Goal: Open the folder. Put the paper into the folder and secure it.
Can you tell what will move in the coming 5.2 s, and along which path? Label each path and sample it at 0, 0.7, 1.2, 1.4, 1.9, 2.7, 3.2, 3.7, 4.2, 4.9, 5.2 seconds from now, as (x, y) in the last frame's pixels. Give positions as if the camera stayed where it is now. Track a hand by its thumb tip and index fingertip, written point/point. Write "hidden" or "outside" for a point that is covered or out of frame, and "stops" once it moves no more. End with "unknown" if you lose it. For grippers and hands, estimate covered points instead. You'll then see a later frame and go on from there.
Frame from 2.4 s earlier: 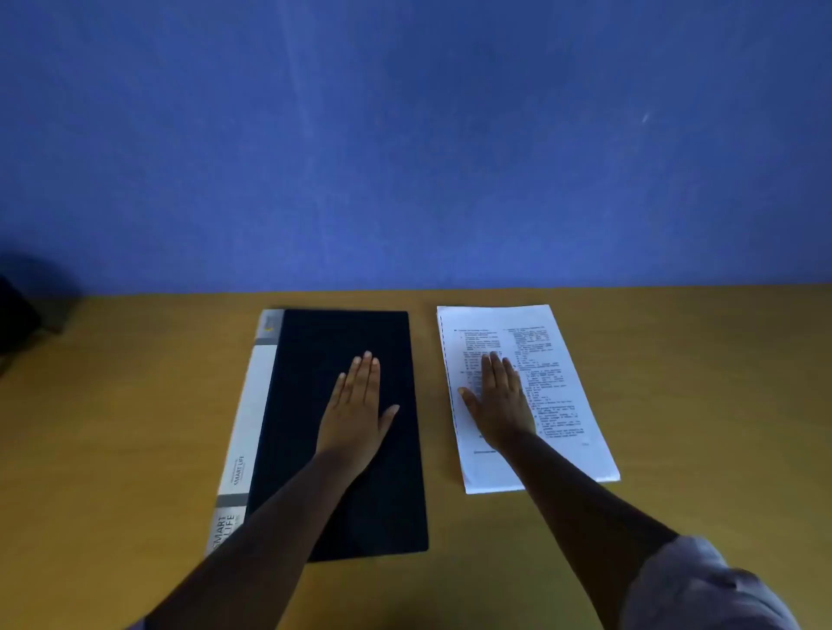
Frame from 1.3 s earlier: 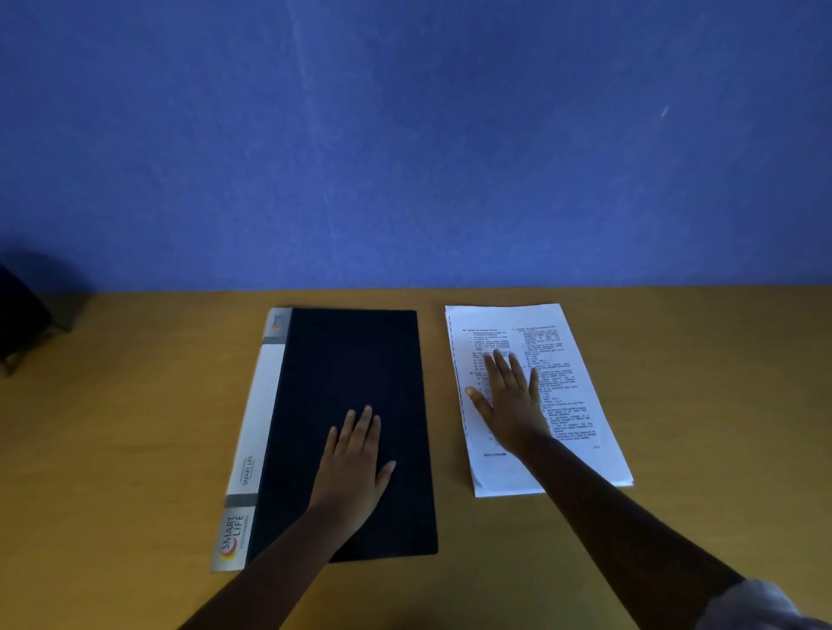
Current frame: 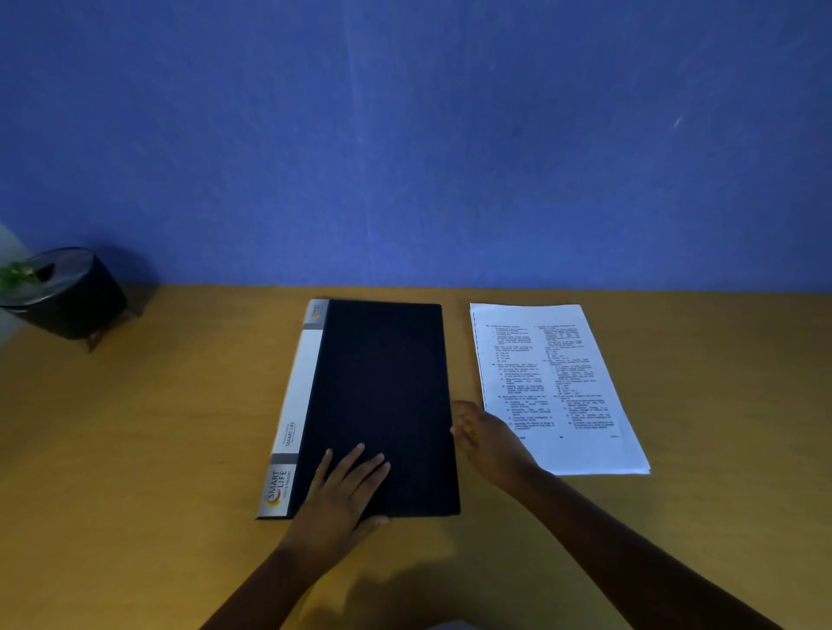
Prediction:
black folder with white spine: (368, 403) (373, 393) (320, 395) (306, 392) (298, 396) (308, 405) stops
left hand: (387, 503)/(377, 472) (315, 450)/(328, 412) (204, 460)/(229, 467) (166, 465)/(198, 462) (242, 481)/(262, 503) (384, 482)/(377, 467) (376, 486)/(366, 453) (347, 443)/(323, 419) stops
right hand: (450, 425)/(453, 401) (438, 425)/(442, 398) (415, 490)/(430, 427) (425, 485)/(442, 455) (430, 471)/(445, 470) (411, 490)/(427, 431) (411, 440)/(422, 406) (411, 439)/(424, 407) (411, 438)/(424, 408) (411, 439)/(423, 407) (412, 439)/(421, 399)

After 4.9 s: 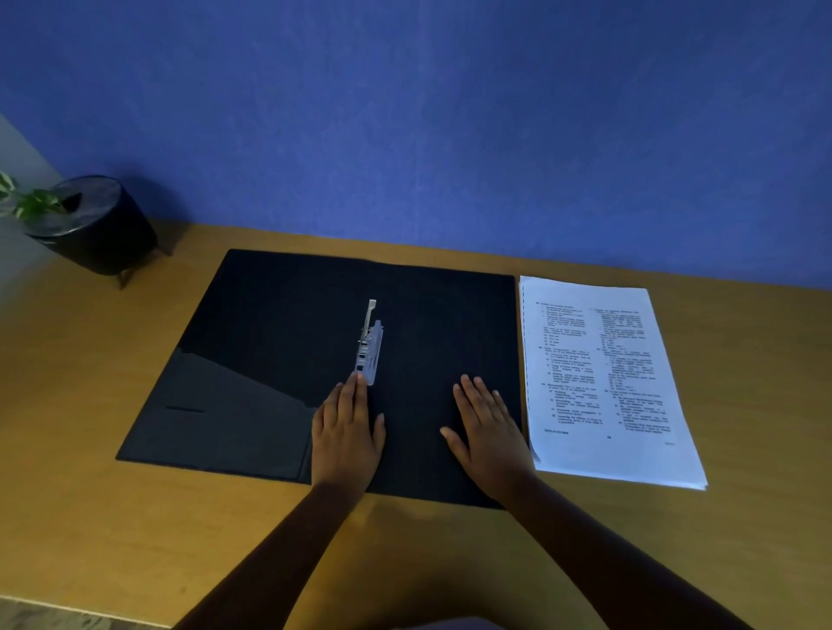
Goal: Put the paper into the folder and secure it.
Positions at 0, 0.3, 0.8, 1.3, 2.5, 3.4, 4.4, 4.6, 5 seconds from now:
black folder with white spine: (341, 369) (341, 369) (341, 369) (341, 369) (341, 369) (344, 367) (397, 391) stops
stack of printed paper: (605, 377) (605, 377) (605, 377) (605, 377) (609, 379) (631, 352) (568, 378) (545, 383) (519, 380)
left hand: (380, 413)/(356, 385) (379, 415)/(356, 389) (501, 420)/(494, 382) (530, 449)/(532, 426) (528, 454)/(531, 428) (443, 426)/(460, 370) (458, 407)/(460, 391) (456, 415)/(474, 405) (439, 420)/(444, 402)
right hand: (445, 422)/(459, 385) (448, 425)/(458, 378) (572, 397)/(606, 363) (648, 419)/(699, 416) (656, 402)/(680, 426) (687, 411)/(669, 384) (623, 429)/(601, 402) (605, 431)/(582, 408) (579, 428)/(562, 407)

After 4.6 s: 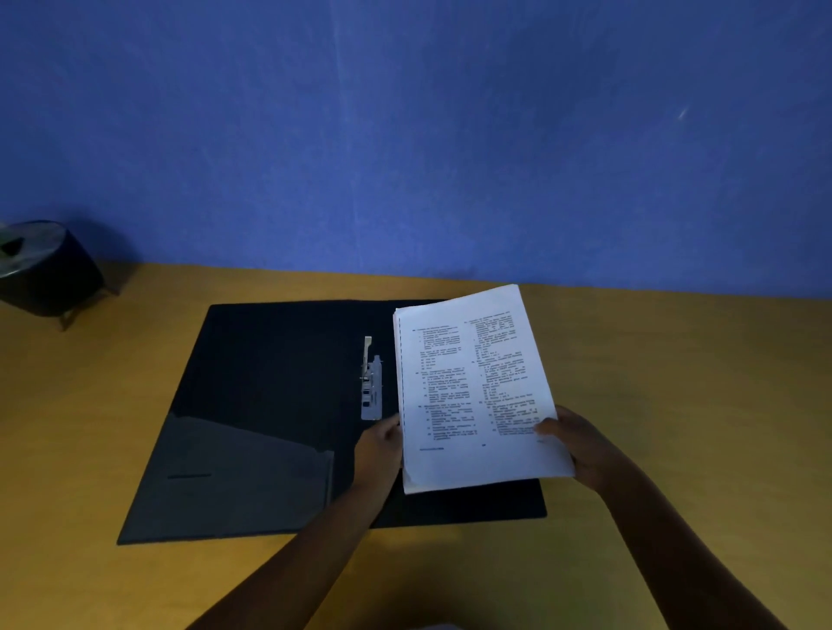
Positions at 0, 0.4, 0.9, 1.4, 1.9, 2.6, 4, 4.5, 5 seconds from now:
stack of printed paper: (476, 388) (454, 389) (458, 387) (443, 394) (441, 395) (437, 391) (437, 391) (437, 384) (438, 393)
left hand: (398, 427)/(416, 417) (382, 433)/(388, 416) (383, 434)/(386, 415) (366, 442)/(367, 419) (363, 442)/(366, 417) (448, 534)/(448, 459) (445, 515)/(453, 461) (399, 442)/(399, 426) (352, 485)/(362, 449)
right hand: (533, 429)/(514, 411) (513, 430)/(498, 412) (517, 430)/(502, 413) (502, 425)/(492, 414) (508, 421)/(512, 415) (510, 385)/(503, 390) (483, 319)/(461, 300) (514, 381)/(497, 361) (512, 407)/(507, 383)

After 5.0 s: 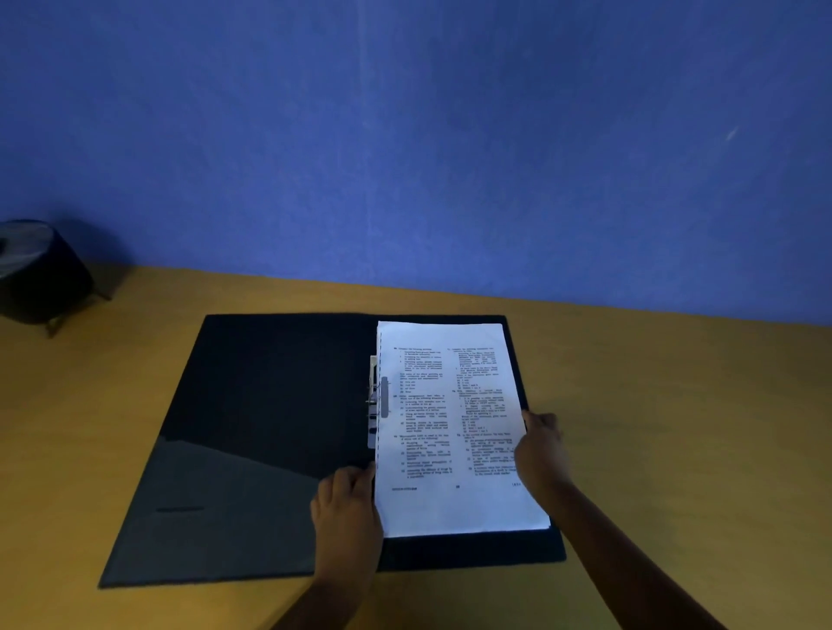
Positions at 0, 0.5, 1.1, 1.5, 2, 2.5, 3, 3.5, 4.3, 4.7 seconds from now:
left hand: (359, 520)/(371, 480) (363, 537)/(365, 478) (355, 534)/(359, 475) (353, 512)/(358, 473) (349, 403)/(353, 367) (375, 378)/(382, 355) (385, 372)/(378, 342) (399, 398)/(385, 373) (389, 458)/(378, 430) (390, 464)/(373, 442)
right hand: (531, 439)/(524, 411) (535, 442)/(525, 408) (496, 411)/(519, 384) (453, 412)/(468, 373) (451, 411)/(464, 375) (453, 409)/(464, 374) (453, 405)/(464, 384) stops

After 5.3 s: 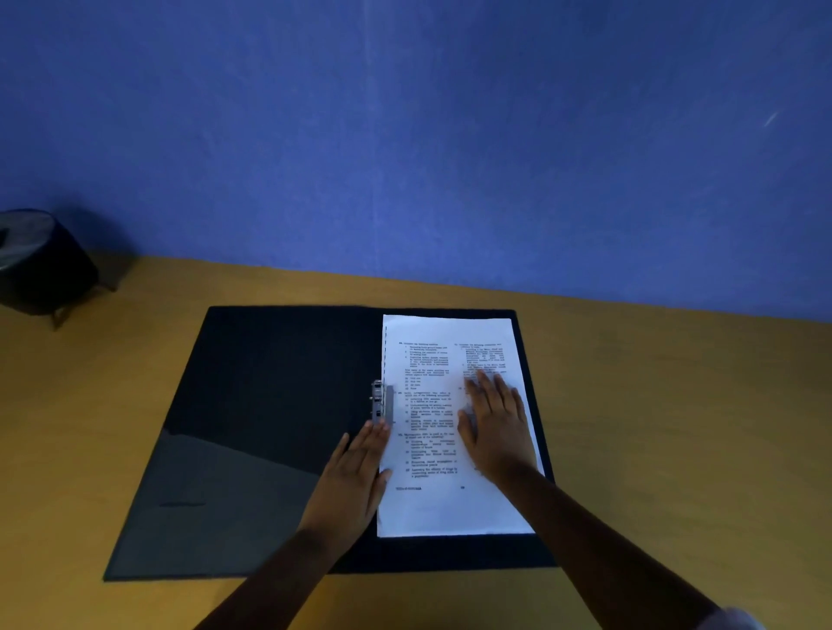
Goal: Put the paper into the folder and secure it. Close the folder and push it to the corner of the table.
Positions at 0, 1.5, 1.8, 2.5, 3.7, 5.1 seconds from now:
black folder with white spine: (354, 429) (361, 427) (418, 443) (471, 430) (413, 435) (244, 379)
right hand: (463, 410)/(470, 378) (551, 458)/(538, 452) (565, 456)/(546, 459) (609, 442)/(577, 444) (506, 463)/(496, 440) (349, 413)/(358, 398)

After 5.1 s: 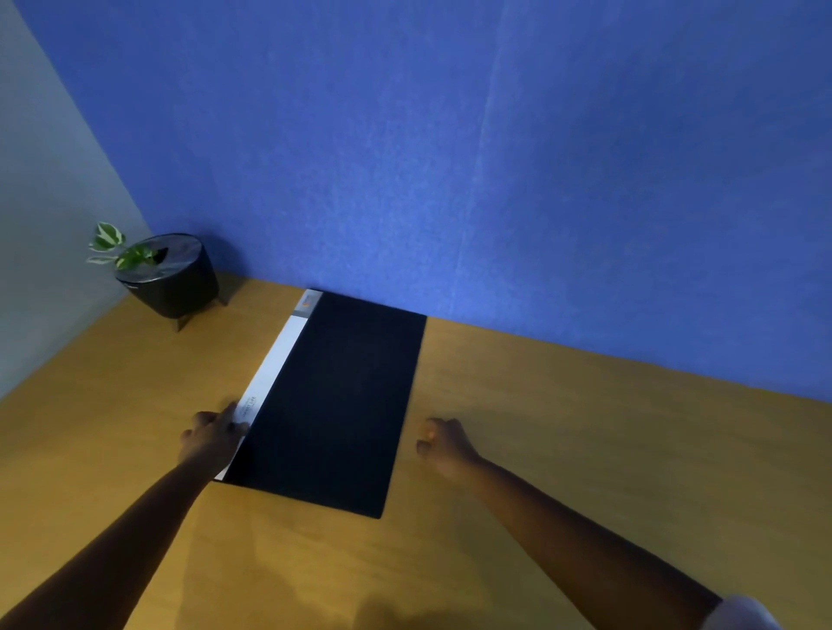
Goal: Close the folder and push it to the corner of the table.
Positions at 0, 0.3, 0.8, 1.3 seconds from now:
left hand: (243, 424)/(232, 402) (249, 415)/(233, 394) (472, 525)/(462, 483) (475, 512)/(457, 488)
right hand: (416, 444)/(423, 431) (513, 461)/(517, 444) (567, 517)/(594, 486) (567, 532)/(584, 540)

